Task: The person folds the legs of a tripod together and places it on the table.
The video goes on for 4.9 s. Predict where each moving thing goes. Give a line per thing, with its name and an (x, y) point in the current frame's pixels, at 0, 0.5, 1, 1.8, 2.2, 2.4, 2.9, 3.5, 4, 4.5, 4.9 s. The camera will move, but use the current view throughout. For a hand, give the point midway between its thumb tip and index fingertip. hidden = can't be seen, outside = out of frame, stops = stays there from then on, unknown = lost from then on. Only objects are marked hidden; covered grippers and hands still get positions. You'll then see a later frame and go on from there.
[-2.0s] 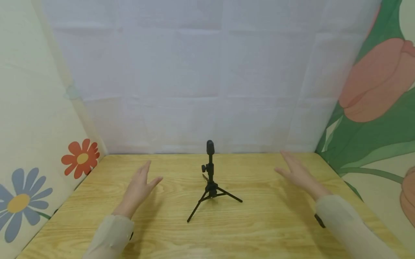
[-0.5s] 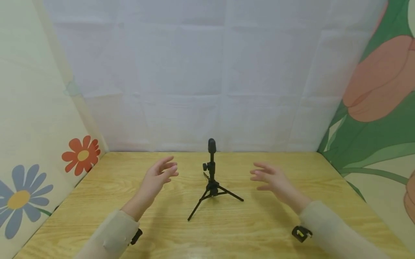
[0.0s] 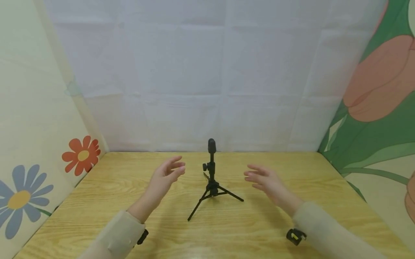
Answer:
left hand: (177, 162) (184, 160) (190, 157) (200, 145) (205, 143) (205, 142) (207, 142) (207, 144) (208, 147) stops
right hand: (241, 170) (233, 175) (228, 178) (220, 184) (216, 186) (215, 187) (214, 190) stops

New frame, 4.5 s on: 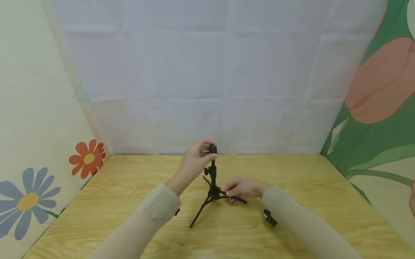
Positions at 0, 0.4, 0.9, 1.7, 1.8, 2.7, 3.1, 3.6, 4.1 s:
left hand: (210, 150) (209, 150) (207, 157) (208, 157) (208, 157) (207, 157) (207, 158) (202, 157) (199, 157)
right hand: (218, 196) (218, 195) (216, 192) (215, 191) (215, 191) (216, 190) (216, 190) (214, 187) (214, 185)

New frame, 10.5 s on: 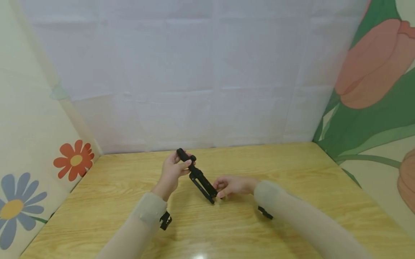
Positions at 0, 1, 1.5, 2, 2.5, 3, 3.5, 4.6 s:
small black tripod: (197, 175) (199, 175) (204, 176) (203, 177) (201, 177) (200, 179) (201, 180) (214, 179)
left hand: (182, 155) (186, 155) (190, 154) (186, 153) (183, 155) (182, 156) (181, 157) (186, 174)
right hand: (208, 193) (206, 195) (209, 198) (210, 198) (209, 198) (208, 198) (205, 195) (225, 183)

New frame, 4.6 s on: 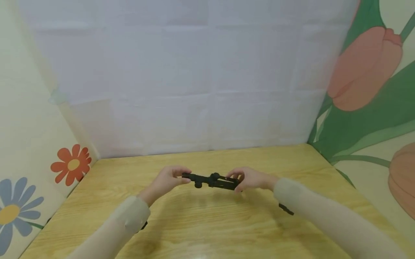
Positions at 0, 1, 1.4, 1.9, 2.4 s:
small black tripod: (213, 181) (215, 182) (217, 187) (217, 192) (218, 192)
left hand: (184, 176) (188, 188) (191, 193) (190, 197) (191, 197)
right hand: (223, 184) (229, 178) (230, 182) (230, 188) (230, 189)

